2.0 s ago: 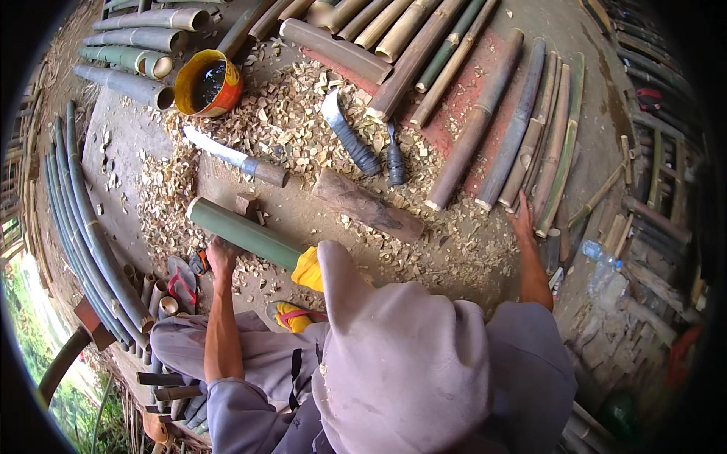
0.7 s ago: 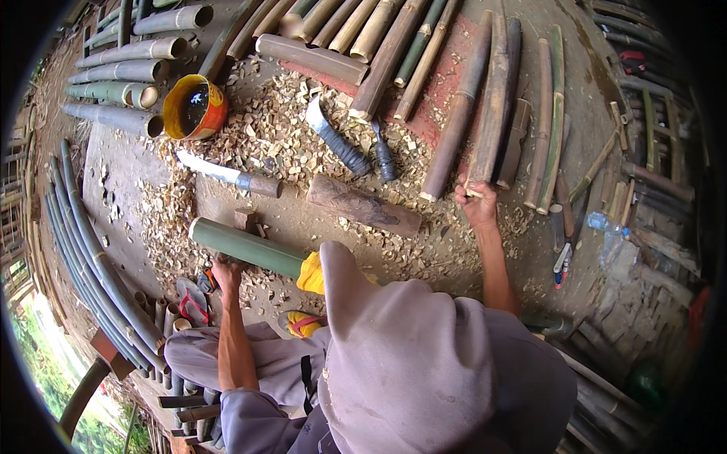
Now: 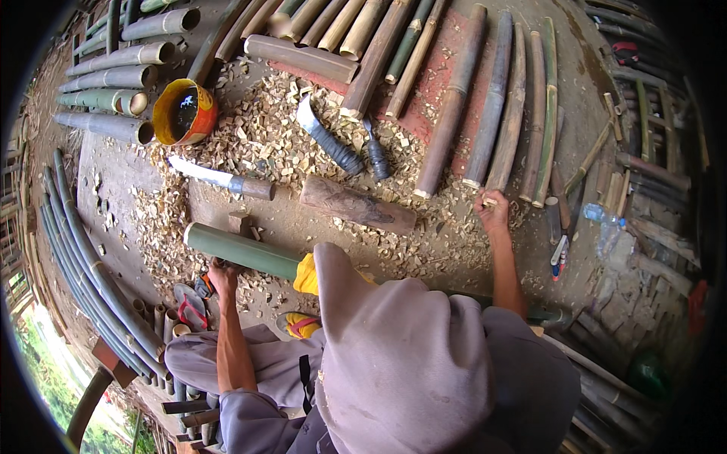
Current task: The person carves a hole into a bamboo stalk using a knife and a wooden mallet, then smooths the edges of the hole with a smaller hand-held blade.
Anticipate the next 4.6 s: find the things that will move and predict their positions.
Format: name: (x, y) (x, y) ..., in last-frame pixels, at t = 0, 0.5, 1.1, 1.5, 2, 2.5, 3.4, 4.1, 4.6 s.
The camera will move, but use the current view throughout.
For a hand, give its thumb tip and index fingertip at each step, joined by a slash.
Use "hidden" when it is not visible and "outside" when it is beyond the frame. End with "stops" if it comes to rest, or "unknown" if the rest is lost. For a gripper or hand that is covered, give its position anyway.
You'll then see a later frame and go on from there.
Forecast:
blue-grey bamboo pole: (495, 100) (495, 100) (495, 100) (495, 100) (495, 100) (495, 100) (490, 95) (498, 100) (447, 59)
split bamboo strip: (512, 113) (506, 105) (509, 105) (533, 117) (524, 118) (522, 121) (519, 134) stops
right hand: (489, 192)/(487, 191) (478, 187)/(477, 184) (481, 188)/(484, 184) (511, 197)/(531, 187) (497, 199)/(520, 190) (494, 199)/(522, 189) (448, 161)/(478, 153) (464, 160)/(470, 158) (416, 118)/(441, 116)

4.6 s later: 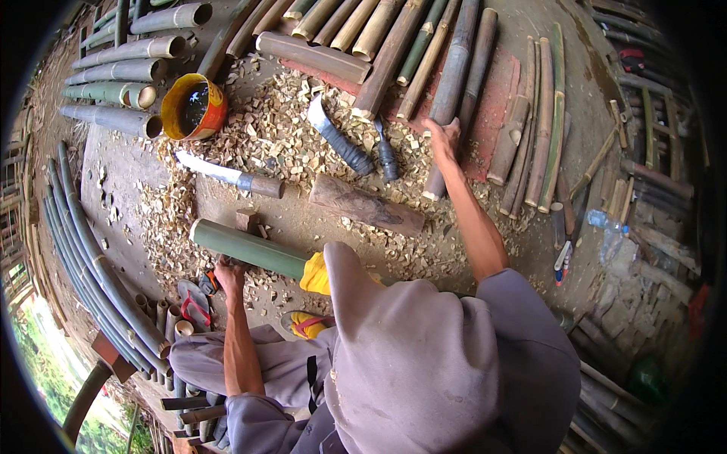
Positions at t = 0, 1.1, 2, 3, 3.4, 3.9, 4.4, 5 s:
blue-grey bamboo pole: (457, 62) (466, 76) (489, 107) (486, 103) (491, 105) (486, 102) stops
brown bamboo pole: (473, 91) (473, 91) (473, 91) (473, 91) (473, 91) (473, 91) (473, 91) (454, 55)
left hand: (242, 259)/(233, 252) (238, 259)/(232, 254) (238, 262)/(221, 234) outside outside (233, 235)/(228, 231) (265, 251)/(262, 249) (274, 255)/(271, 252)
right hand: (425, 121)/(449, 119) (441, 131)/(446, 129) (449, 178)/(477, 174) (446, 178)/(474, 174) (448, 179)/(475, 175) (449, 179)/(476, 175) (451, 176)/(482, 168) (425, 122)/(460, 103)

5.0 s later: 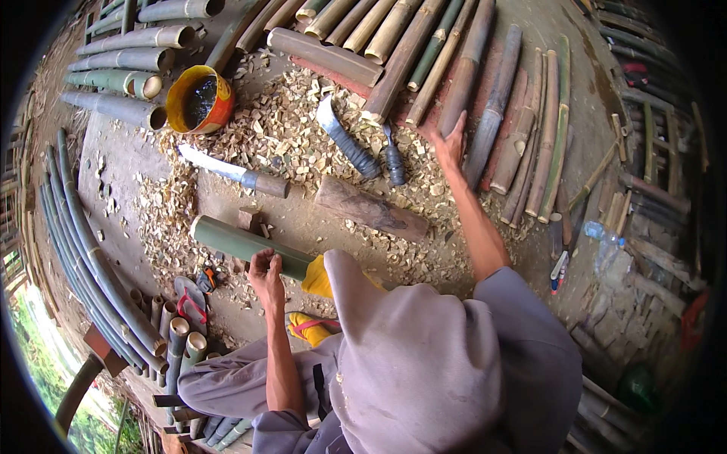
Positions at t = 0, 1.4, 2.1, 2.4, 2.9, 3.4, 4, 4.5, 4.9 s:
brown bamboo pole: (468, 66) (469, 48) (465, 47) (470, 48) (459, 48) stops
right hand: (430, 128)/(465, 111) (435, 107)/(467, 87) (433, 107)/(463, 87) (435, 110)/(464, 90) (425, 112)/(454, 91) stops

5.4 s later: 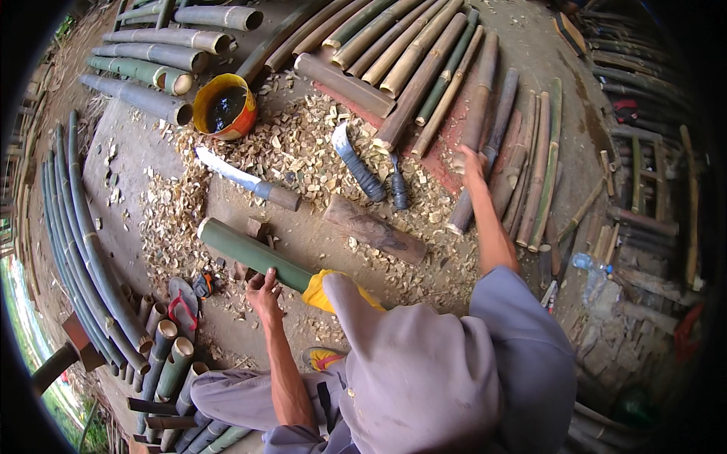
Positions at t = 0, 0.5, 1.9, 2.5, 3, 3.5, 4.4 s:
blue-grey bamboo pole: (493, 148) (493, 148) (490, 148) (477, 153) stops
brown bamboo pole: (480, 96) (513, 146) (508, 152) stops
right hand: (455, 148)/(461, 152) (482, 205)/(502, 200) (449, 206)/(478, 204) (448, 206)/(448, 205) (433, 210)/(452, 208) (431, 215)/(461, 211) (432, 214)/(460, 212)

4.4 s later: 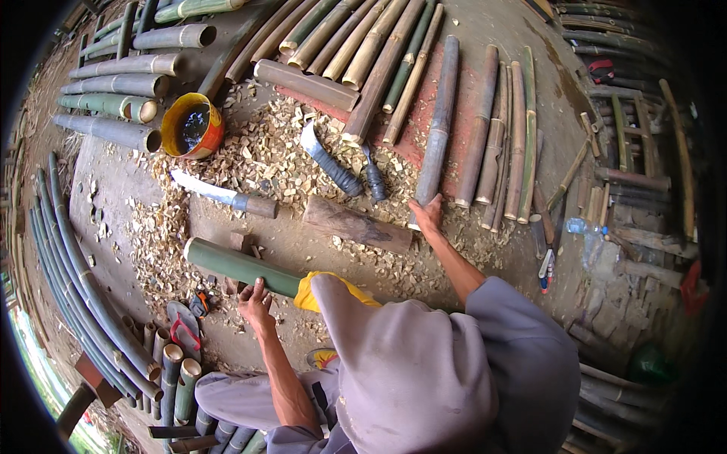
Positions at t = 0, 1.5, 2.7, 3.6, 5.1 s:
blue-grey bamboo pole: (438, 131) (437, 128) (193, 294) (225, 252) hidden
left hand: (258, 278)/(254, 285) (258, 280)/(255, 285) (209, 290)/(213, 278) (221, 253)/(194, 239) unknown
right hand: (409, 200)/(438, 193) (408, 198)/(436, 191) (340, 289)/(321, 260) (334, 209)/(304, 218) (365, 279)/(359, 254)

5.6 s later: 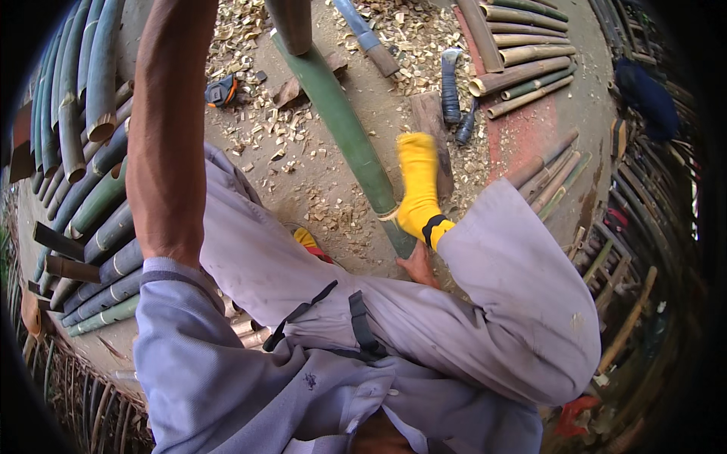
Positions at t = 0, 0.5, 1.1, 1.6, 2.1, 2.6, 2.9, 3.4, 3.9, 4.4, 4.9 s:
blue-grey bamboo pole: hidden outside outside hidden outside (228, 17) (230, 30) (237, 11) outside outside (212, 2)
long machete knife: (363, 32) (363, 32) (363, 32) (363, 32) (342, 10) outside outside outside (370, 15) (380, 35) (430, 57)
thick green bamboo stalk: (346, 136) (338, 133) (319, 80) stops
right hand: (402, 257)/(421, 232) (395, 257)/(406, 236) (409, 195)/(419, 174) (406, 158)/(412, 136) (357, 67)/(368, 45) (314, 74)/(324, 50) (317, 71)/(328, 48) (363, 32)/(367, 12) (417, 31)/(408, 19) (418, 50)/(412, 38) (443, 114)/(447, 115)

